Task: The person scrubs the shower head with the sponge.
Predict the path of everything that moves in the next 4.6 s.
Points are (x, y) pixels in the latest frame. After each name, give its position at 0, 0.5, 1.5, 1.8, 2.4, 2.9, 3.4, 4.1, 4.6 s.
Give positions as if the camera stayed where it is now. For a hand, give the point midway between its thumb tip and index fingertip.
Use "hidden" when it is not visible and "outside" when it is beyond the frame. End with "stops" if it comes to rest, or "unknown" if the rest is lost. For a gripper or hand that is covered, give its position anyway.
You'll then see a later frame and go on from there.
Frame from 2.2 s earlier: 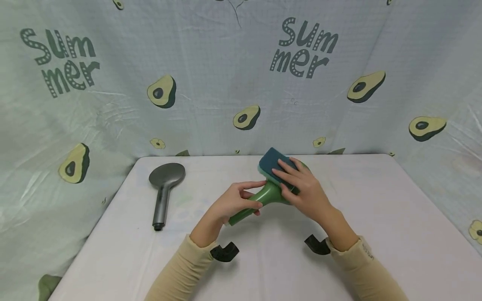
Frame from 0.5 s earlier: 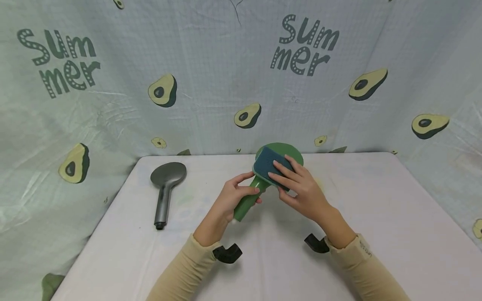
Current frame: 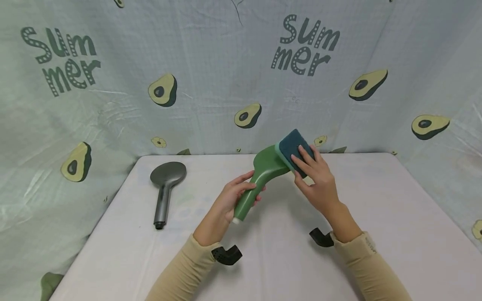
green shower head: (264, 171) (262, 170) (263, 171) (258, 173) (256, 175) (265, 167) (266, 169) (274, 183) (275, 187)
blue and teal sponge: (294, 153) (291, 154) (292, 155) (277, 163) (274, 164) (301, 152) (290, 156) (290, 158) (281, 164)
left hand: (252, 178) (251, 176) (251, 177) (250, 175) (249, 173) (251, 176) (253, 179) (264, 188) (267, 191)
right hand: (290, 165) (287, 169) (288, 169) (277, 179) (275, 178) (295, 162) (288, 167) (287, 168) (280, 175)

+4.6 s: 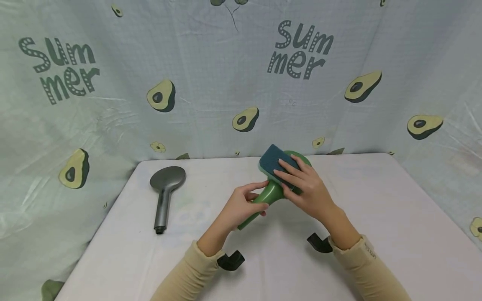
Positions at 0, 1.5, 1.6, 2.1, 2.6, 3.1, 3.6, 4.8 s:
green shower head: (273, 190) (269, 177) (269, 177) (257, 172) (262, 171) (263, 172) (278, 182) (276, 181)
blue and teal sponge: (279, 166) (293, 156) (298, 155) (278, 164) (299, 152) (294, 156) (315, 150) (302, 155)
left hand: (265, 194) (257, 186) (256, 185) (248, 177) (249, 179) (251, 180) (261, 190) (263, 190)
right hand: (279, 177) (291, 167) (296, 165) (279, 177) (295, 164) (294, 169) (321, 151) (301, 162)

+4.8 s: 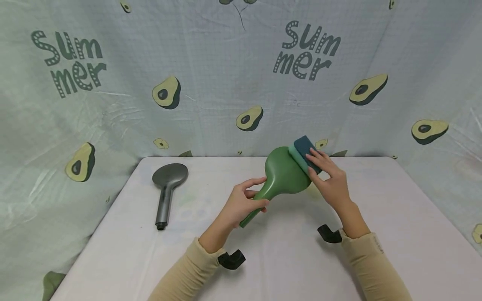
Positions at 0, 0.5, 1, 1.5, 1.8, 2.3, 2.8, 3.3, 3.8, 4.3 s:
green shower head: (278, 181) (274, 192) (277, 188) (274, 175) (265, 179) (267, 175) (269, 172) (261, 166) (263, 165) (266, 172)
blue and teal sponge: (305, 156) (280, 168) (286, 162) (305, 153) (278, 165) (283, 162) (309, 151) (313, 149) (302, 152) (301, 154)
left hand: (265, 190) (270, 195) (270, 194) (263, 185) (259, 182) (259, 181) (259, 181) (251, 177) stops
right hand: (304, 163) (277, 177) (283, 173) (298, 163) (278, 178) (283, 174) (308, 160) (312, 158) (303, 162) (300, 165)

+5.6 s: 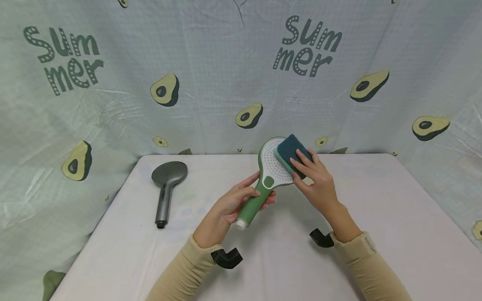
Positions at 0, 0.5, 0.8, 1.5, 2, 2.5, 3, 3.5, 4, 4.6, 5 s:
green shower head: (270, 176) (272, 178) (270, 177) (278, 185) (277, 188) (280, 185) (279, 184) (270, 181) (271, 175) (269, 170) (270, 165)
blue and teal sponge: (294, 156) (297, 156) (286, 159) (291, 159) (276, 167) (297, 155) (304, 154) (280, 167) (288, 160) (288, 157) (291, 151)
left hand: (260, 182) (260, 183) (259, 183) (267, 190) (268, 191) (268, 190) (266, 188) (262, 184) (260, 181) (257, 176) (258, 172)
right hand: (290, 168) (291, 168) (286, 171) (287, 169) (278, 178) (292, 166) (299, 163) (281, 177) (288, 170) (288, 170) (290, 164)

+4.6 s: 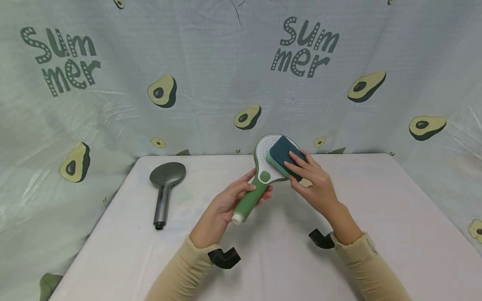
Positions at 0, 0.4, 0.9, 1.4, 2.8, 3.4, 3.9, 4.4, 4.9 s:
green shower head: (267, 171) (268, 166) (251, 163) (241, 164) (231, 160) stops
blue and teal sponge: (286, 158) (289, 152) (272, 159) (262, 168) (261, 173) (260, 176) (259, 181) (255, 177) (255, 176)
left hand: (255, 177) (256, 173) (252, 177) (239, 168) (225, 164) (227, 164) (225, 167) (229, 168) (225, 168)
right hand: (286, 171) (288, 166) (272, 173) (262, 185) (260, 188) (260, 188) (259, 193) (257, 191) (258, 184)

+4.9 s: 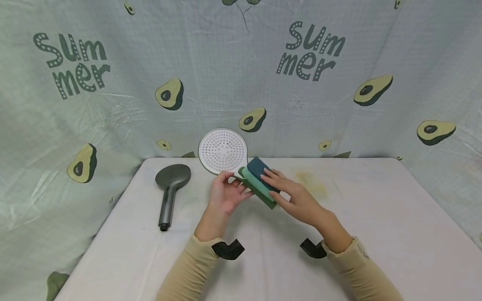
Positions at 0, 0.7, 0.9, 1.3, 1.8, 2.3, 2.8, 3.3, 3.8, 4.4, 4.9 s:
blue and teal sponge: (261, 178) (264, 178) (271, 184) (264, 180) (263, 179) (271, 184) (262, 183) (262, 179) (268, 181) (276, 184) (281, 174)
left hand: (230, 170) (234, 172) (232, 172) (239, 174) (234, 170) (229, 168) (234, 170) (237, 171) (230, 169) stops
right hand: (264, 187) (266, 190) (270, 194) (266, 195) (266, 190) (271, 192) (262, 195) (267, 189) (269, 195) (278, 189) (285, 172)

